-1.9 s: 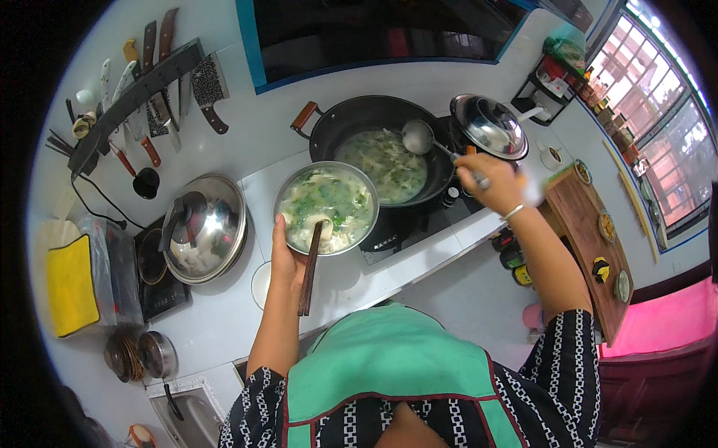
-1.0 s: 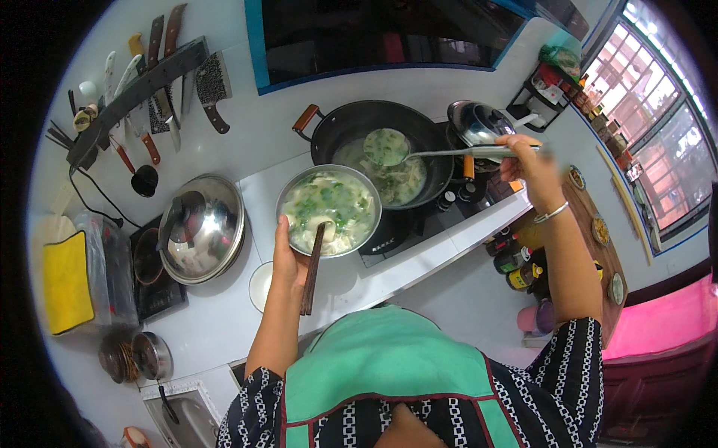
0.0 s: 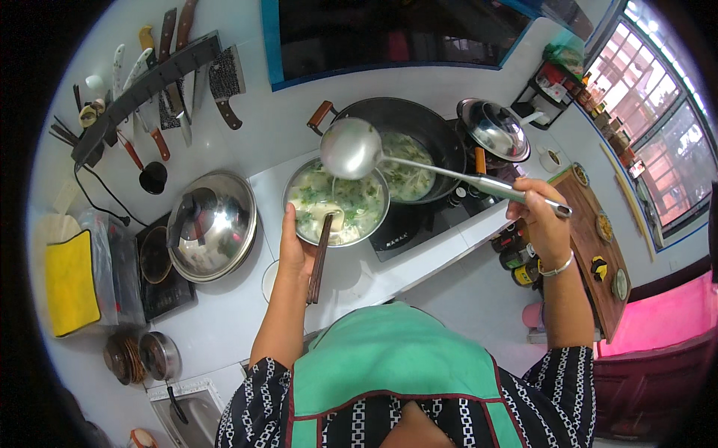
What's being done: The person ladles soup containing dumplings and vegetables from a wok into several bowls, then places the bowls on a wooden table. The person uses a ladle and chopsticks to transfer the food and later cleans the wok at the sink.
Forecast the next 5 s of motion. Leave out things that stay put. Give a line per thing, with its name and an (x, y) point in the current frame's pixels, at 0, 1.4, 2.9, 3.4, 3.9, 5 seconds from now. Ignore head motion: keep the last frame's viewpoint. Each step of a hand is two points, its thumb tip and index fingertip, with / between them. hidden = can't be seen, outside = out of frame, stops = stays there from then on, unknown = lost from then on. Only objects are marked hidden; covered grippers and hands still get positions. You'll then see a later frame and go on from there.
steel soup bowl: (337, 203) (615, 285) (611, 268) stops
long steel ladle: (443, 171) hidden hidden hidden (443, 180) (411, 156)
pair of dark wooden chopsticks: (320, 260) (593, 291) (597, 269) (600, 270) hidden hidden
white bowl with dark rim: (274, 282) (274, 282) (274, 282) (274, 282) (274, 282) (291, 270)
left hand: (289, 204)/(314, 197) (571, 256)/(568, 260) (587, 256)/(582, 261) (547, 281)/(545, 281) (444, 329)/(434, 320) (293, 292)/(292, 283)
right hand: (527, 197)/(513, 189) (589, 297)/(584, 289) (591, 286)/(589, 282) (559, 298)/(553, 297) (501, 284)/(497, 272) (453, 154)/(452, 151)

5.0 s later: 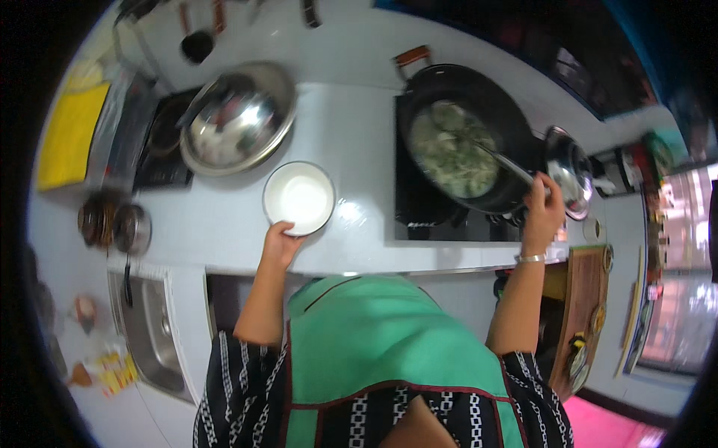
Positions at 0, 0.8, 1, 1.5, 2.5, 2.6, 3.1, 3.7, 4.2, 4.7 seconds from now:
long steel ladle: (494, 155) (557, 191) (565, 180) (541, 207) (635, 177) (639, 181) (646, 205) (560, 226) hidden hidden
white bowl with dark rim: (298, 198) (347, 123) (350, 127) (346, 131) (456, 89) (459, 93) (475, 113) (466, 136) (581, 218) (580, 271)
left hand: (289, 223)/(294, 212) (305, 131)/(318, 128) (307, 132)/(318, 128) (304, 137)/(315, 134) (448, 84)/(409, 76) (449, 86)/(416, 82) (443, 98)/(441, 110) (419, 120)/(419, 122) (569, 189)/(563, 186) (577, 248)/(569, 257)
right hand: (531, 177)/(530, 173) (552, 224)/(552, 212) (552, 226)/(553, 214) (547, 218)/(535, 210) (648, 182)/(629, 170) (645, 185)/(627, 172) (629, 239)/(624, 218) (518, 255)/(514, 239) (535, 302)/(540, 297) (557, 354)/(566, 352)

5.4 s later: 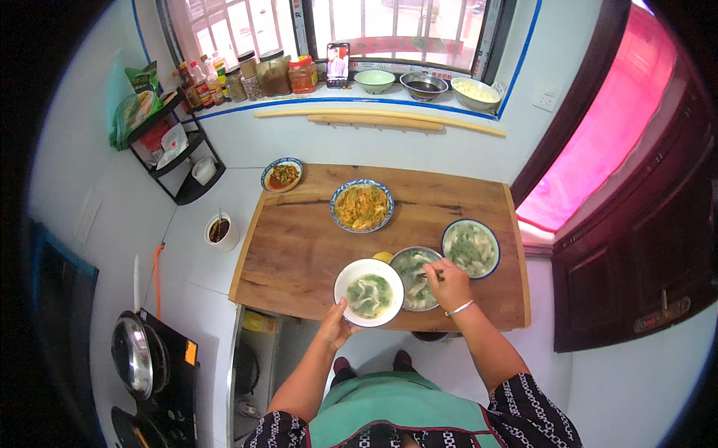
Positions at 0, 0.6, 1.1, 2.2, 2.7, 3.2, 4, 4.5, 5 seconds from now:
pair of dark wooden chopsticks: (432, 274) (434, 357) hidden hidden hidden hidden hidden hidden hidden
white bowl with dark rim: (369, 292) (366, 328) hidden hidden hidden hidden hidden hidden hidden
left hand: (342, 298)/(356, 294) (344, 351)/(354, 333) unknown
right hand: (428, 269)/(430, 271) (475, 277)/(461, 295) unknown

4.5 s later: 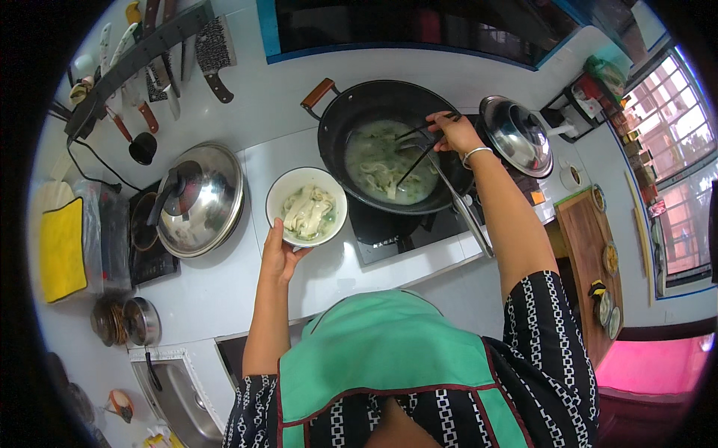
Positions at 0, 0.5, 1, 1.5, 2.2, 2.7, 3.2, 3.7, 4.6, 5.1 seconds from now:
long steel ladle: (451, 190) (451, 190) (451, 190) (451, 190) (451, 190) (451, 190) (451, 190) (456, 166) (436, 169) (453, 171)
pair of dark wooden chopsticks: (422, 143) (394, 154) (393, 139) (405, 168) (322, 239) (271, 239) (272, 235) (271, 236) (281, 245) (282, 238)
white bowl with dark rim: (306, 206) (310, 208) (310, 206) (309, 209) (310, 209) (314, 210) (311, 212) (309, 213) (320, 219) (322, 219)
left hand: (276, 217)/(292, 212) (280, 217)/(297, 215) (279, 215)/(296, 214) (278, 218)/(295, 216) (290, 221)/(299, 217) (292, 228)/(303, 220) (287, 224)/(302, 221) (282, 225)/(297, 219) (295, 233)/(310, 230) (296, 229)/(311, 225)
right hand: (437, 117)/(428, 120) (441, 122)/(429, 131) (410, 113)/(400, 126) (441, 137)/(431, 145) (316, 231)/(318, 223) (256, 258)/(262, 242) (442, 268)/(446, 256) (462, 186)/(468, 177) (469, 157)/(458, 159) (515, 156)/(499, 156)

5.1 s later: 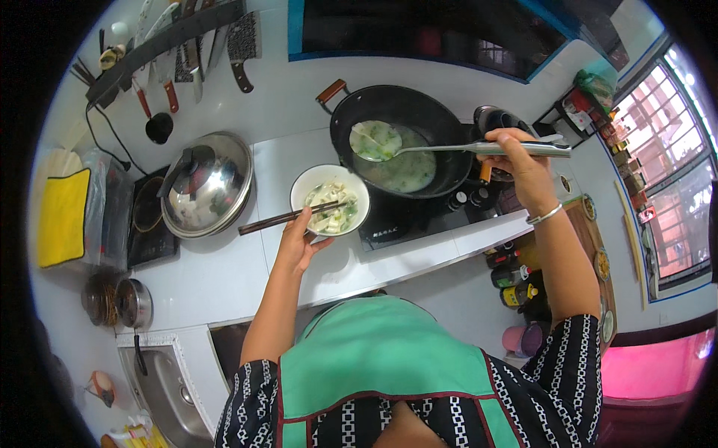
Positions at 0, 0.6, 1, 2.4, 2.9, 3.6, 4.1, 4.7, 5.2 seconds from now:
long steel ladle: (451, 148) (416, 189) (464, 151) (440, 170) (443, 162) (427, 158) (450, 159) (422, 189) (460, 147)
pair of dark wooden chopsticks: (291, 216) (272, 222) (276, 229) (282, 222) (276, 224) (278, 235) (281, 227) (283, 226) (277, 231)
left hand: (305, 207)/(318, 207) (297, 208)/(311, 208) (297, 215)/(310, 214) (305, 211)/(317, 211) (300, 209)/(316, 209) (297, 221)/(311, 218) (303, 215)/(318, 214) (306, 213)/(322, 213) (299, 218)/(313, 215)
right hand: (502, 135)/(489, 137) (469, 220)/(461, 208) (479, 169)/(479, 163) (490, 165)/(479, 164) (493, 182)/(487, 173) (446, 164)/(441, 158) (489, 153)/(480, 154) (475, 207)/(469, 198) (484, 173)/(483, 164)

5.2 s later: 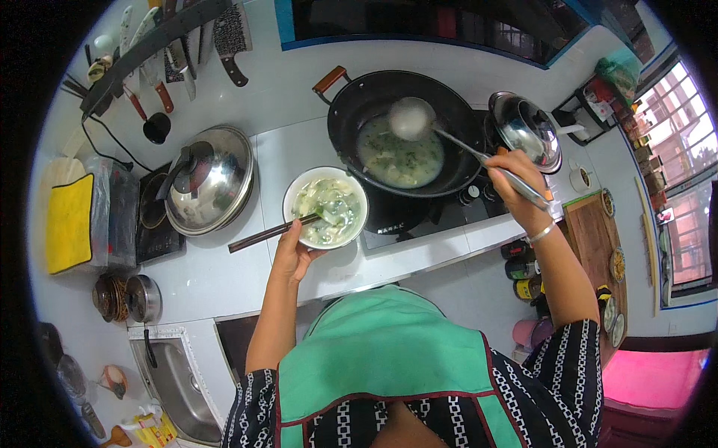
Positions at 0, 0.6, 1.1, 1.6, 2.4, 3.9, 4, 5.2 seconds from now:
long steel ladle: (466, 147) (444, 181) (462, 150) (415, 214) (442, 159) (450, 164) (456, 156) (450, 174)
right hand: (494, 175)/(493, 165) (484, 181)/(477, 180) (513, 143)/(502, 143) (460, 257)/(456, 243) (462, 178)/(460, 169) (490, 209)/(489, 197) (494, 195)/(493, 182) (520, 172)/(506, 167)

